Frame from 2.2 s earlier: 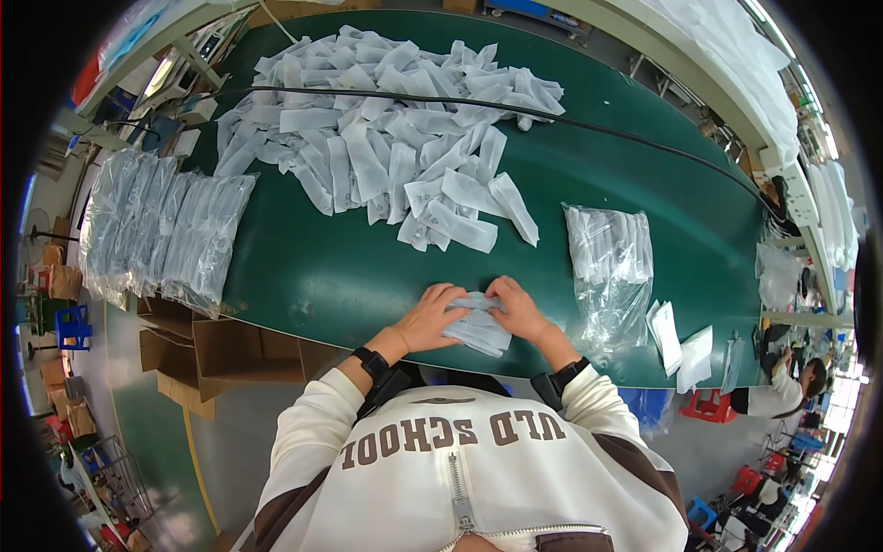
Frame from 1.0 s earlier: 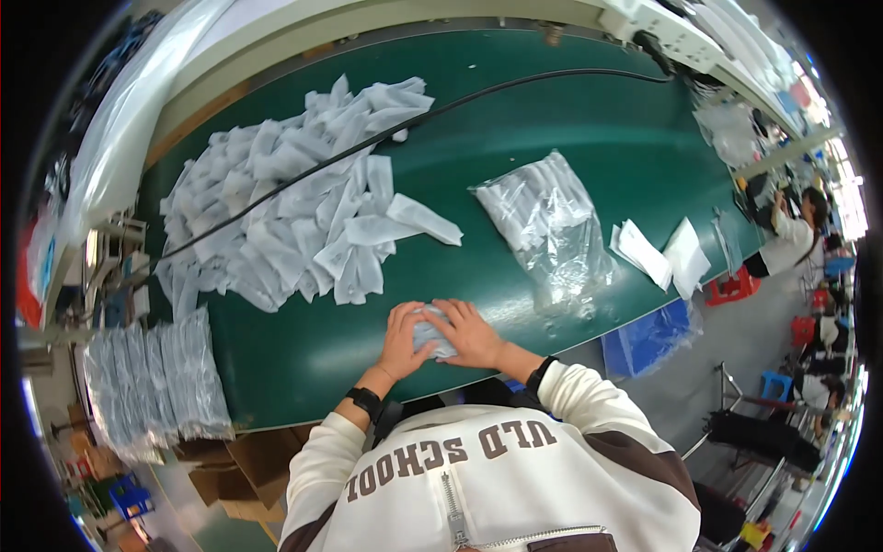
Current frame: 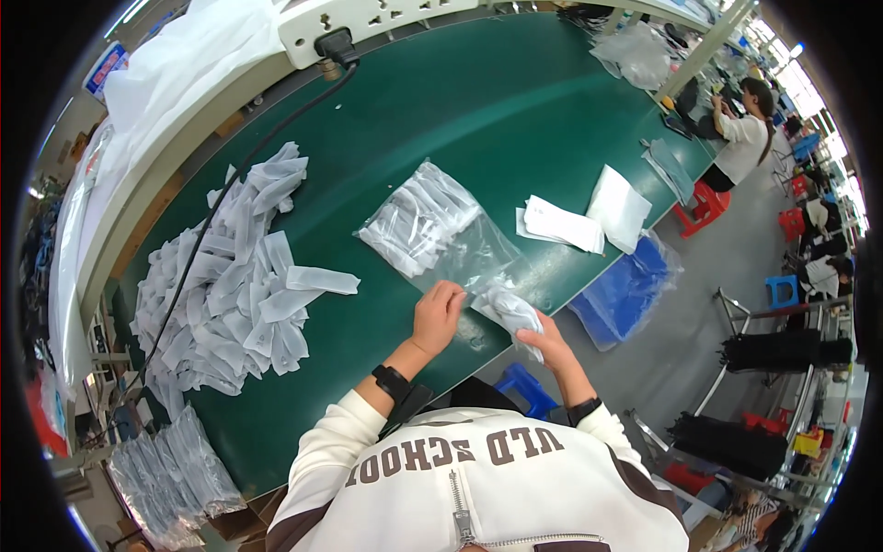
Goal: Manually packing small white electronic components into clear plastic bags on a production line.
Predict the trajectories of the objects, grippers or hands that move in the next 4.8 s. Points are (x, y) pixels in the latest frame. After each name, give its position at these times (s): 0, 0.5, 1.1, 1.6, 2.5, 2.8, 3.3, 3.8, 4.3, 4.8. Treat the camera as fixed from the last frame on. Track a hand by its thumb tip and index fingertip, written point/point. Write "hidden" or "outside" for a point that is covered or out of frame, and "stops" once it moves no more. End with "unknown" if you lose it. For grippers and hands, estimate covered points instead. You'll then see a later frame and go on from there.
clear plastic bag of white packets: (439, 232) (420, 233) stops
stack of white packets: (509, 310) (440, 257) (406, 230) hidden hidden hidden hidden hidden hidden hidden
stack of white packets: hidden hidden hidden hidden hidden hidden (351, 389) (333, 396) (346, 402) (355, 399)
white sleeved component: (323, 280) (323, 280) (323, 280) (321, 279) (350, 373) (346, 393) hidden hidden hidden hidden
white sleeved component: hidden hidden hidden hidden (303, 290) (311, 277) (315, 355) hidden hidden hidden
white sleeved component: hidden hidden hidden hidden hidden hidden hidden hidden (313, 321) (335, 304)
left hand: (465, 297)/(459, 294) (450, 290)/(446, 290) (459, 317)/(453, 314) (394, 294)/(381, 285) (324, 398)/(320, 394) (318, 409)/(301, 400) (350, 403)/(337, 392) (346, 407)/(336, 399) (352, 415)/(340, 396) (360, 412)/(353, 395)
right hand: (518, 332)/(512, 304) (438, 271)/(434, 258) (393, 263)/(411, 217) (434, 272)/(438, 239) (310, 295)/(296, 286) (322, 293)/(315, 280) (319, 362)/(313, 351) (344, 386)/(332, 373) (342, 369)/(327, 356) (341, 334)/(335, 318)

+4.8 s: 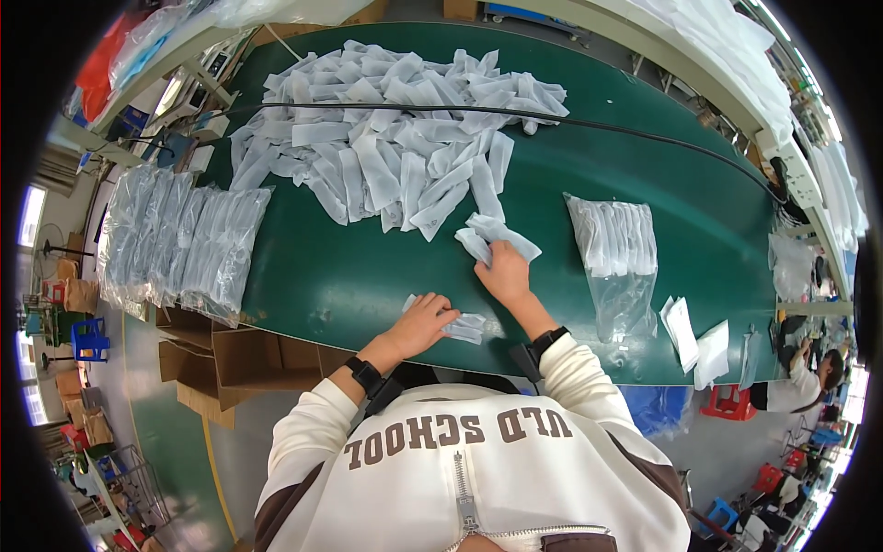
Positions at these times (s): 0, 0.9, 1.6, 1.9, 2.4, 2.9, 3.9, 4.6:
stack of white packets: (453, 323) (457, 331) (469, 325) (466, 323) (468, 321) (470, 312) (608, 343) hidden
white sleeved component: (475, 247) (469, 277) hidden hidden hidden hidden hidden hidden
white sleeved component: (505, 236) (503, 240) (460, 264) hidden hidden hidden hidden hidden
white sleeved component: (484, 189) (484, 189) (484, 189) (480, 193) (463, 259) hidden hidden hidden
left hand: (445, 335)/(457, 318) (451, 343)/(463, 325) (458, 340)/(472, 311) (454, 346)/(466, 313) (458, 342)/(469, 297) (461, 341)/(475, 298) (598, 324)/(591, 316) (525, 277)/(525, 263)
right hand: (483, 261)/(493, 246) (485, 303)/(492, 282) (485, 284)/(489, 266) (478, 240)/(491, 228) (485, 281)/(489, 262) (480, 338)/(486, 295) (599, 372)/(625, 362) (616, 316)/(643, 303)

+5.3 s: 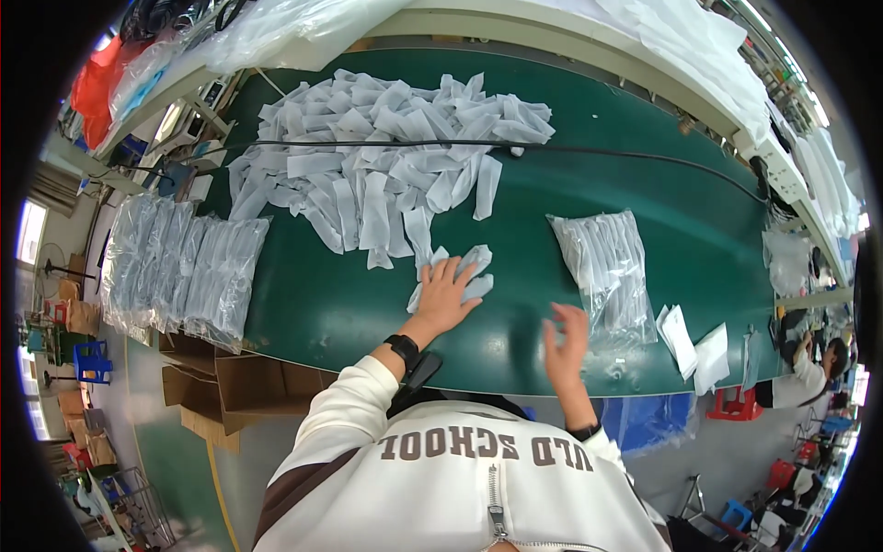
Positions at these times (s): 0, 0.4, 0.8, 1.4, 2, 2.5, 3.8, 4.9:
stack of white packets: hidden hidden hidden (434, 367) (389, 339) (383, 322) (404, 335) (413, 341)
white sleeved component: (466, 291) (466, 321) (466, 321) (466, 321) (466, 321) (466, 321) (469, 326) hidden
white sleeved component: hidden (446, 284) (433, 284) (427, 284) (426, 278) hidden hidden hidden
left hand: (475, 300)/(474, 264) (442, 316)/(439, 289) (419, 325)/(419, 312) (409, 327)/(433, 324) (385, 346)/(386, 330) (393, 344)/(395, 332) (402, 355)/(411, 333) (413, 362)/(421, 328)
right hand: (555, 322)/(559, 307) (491, 285)/(477, 270) (493, 275)/(490, 270) (424, 344)/(416, 340) (413, 257)/(415, 252) (408, 332)/(416, 315) (506, 314)/(519, 311) (423, 293)/(436, 272)

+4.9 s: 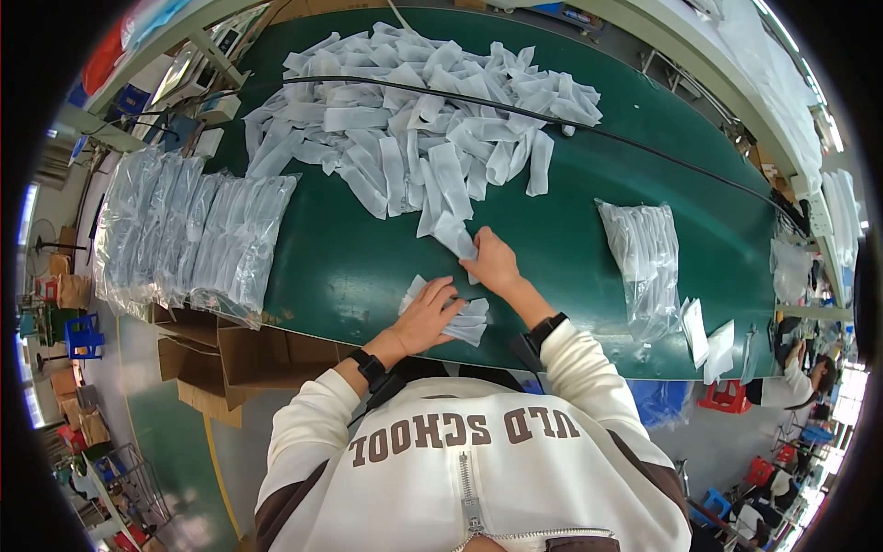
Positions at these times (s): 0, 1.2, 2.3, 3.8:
stack of white packets: (455, 315) (447, 306) (473, 304) (513, 317)
left hand: (453, 337)/(465, 302) (453, 333)/(462, 305) (467, 328)/(482, 299) (515, 282)/(519, 275)
right hand: (465, 265)/(479, 244) (469, 308)/(466, 289) (482, 304)/(490, 268) (516, 347)/(538, 306)

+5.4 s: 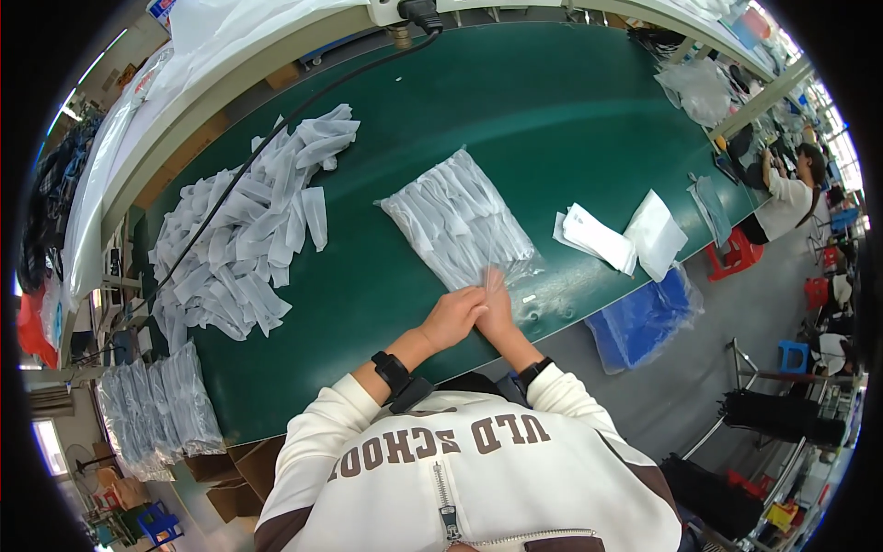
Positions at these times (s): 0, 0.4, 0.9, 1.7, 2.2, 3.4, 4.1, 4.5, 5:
stack of white packets: (483, 259) (477, 238) (475, 241) hidden hidden hidden hidden hidden hidden
white sleeved component: hidden hidden hidden hidden hidden (278, 341) (297, 360) (280, 365) (287, 373)
left hand: (484, 306)/(478, 303) (482, 304)/(474, 302) (477, 304)/(468, 301) (297, 298)/(282, 292) (281, 309)/(259, 294) (290, 374)/(283, 365) (312, 398)/(309, 390) (319, 404)/(315, 396) (312, 402)/(304, 394)
right hand: (466, 293)/(483, 268) (469, 229)/(478, 223) (466, 238)/(476, 232) (508, 301)/(510, 287) (450, 328)/(449, 319) (316, 370)/(313, 361) (274, 330)/(281, 333) (254, 331)/(263, 339) (309, 369)/(305, 356)

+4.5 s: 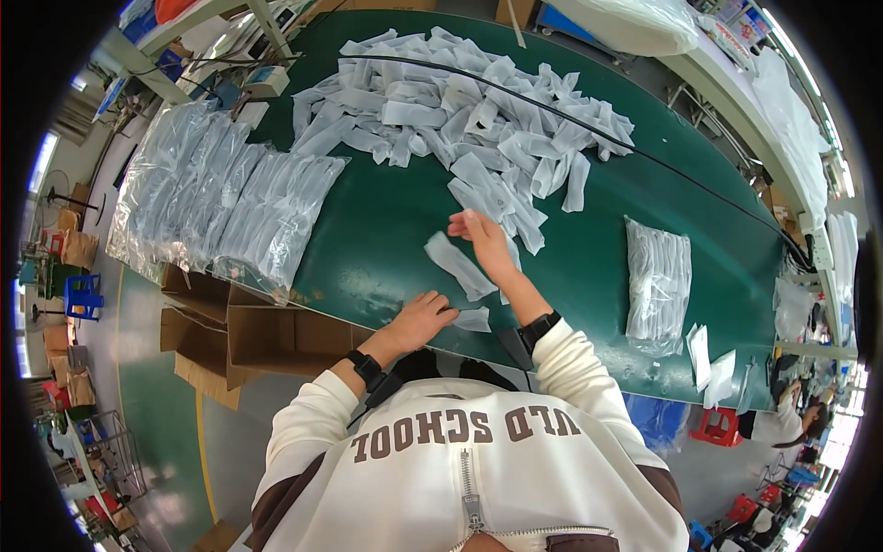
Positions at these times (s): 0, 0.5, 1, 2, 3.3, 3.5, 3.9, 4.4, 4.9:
stack of white packets: (466, 319) (463, 317) (474, 314) (476, 310) (488, 313) (491, 319) (511, 327) (515, 317) (522, 315)
white sleeved component: (459, 266) (440, 273) hidden hidden hidden hidden hidden hidden hidden
white sleeved component: hidden hidden hidden hidden (531, 219) (540, 241) (525, 270) hidden hidden
left hand: (448, 326)/(453, 316) (451, 321)/(453, 309) (453, 323)/(461, 306) (458, 326)/(478, 295) (471, 335)/(490, 303) (474, 340)/(497, 304) (492, 342)/(526, 309) (490, 336)/(526, 303) (505, 331)/(535, 304)
right hand: (466, 214)/(457, 227) (458, 286)/(466, 272) (508, 287)/(521, 280) (482, 252)/(485, 242) (525, 240)/(538, 224) (540, 261)/(550, 251) (539, 293)/(548, 277) (505, 348)/(539, 299) (510, 340)/(541, 303)

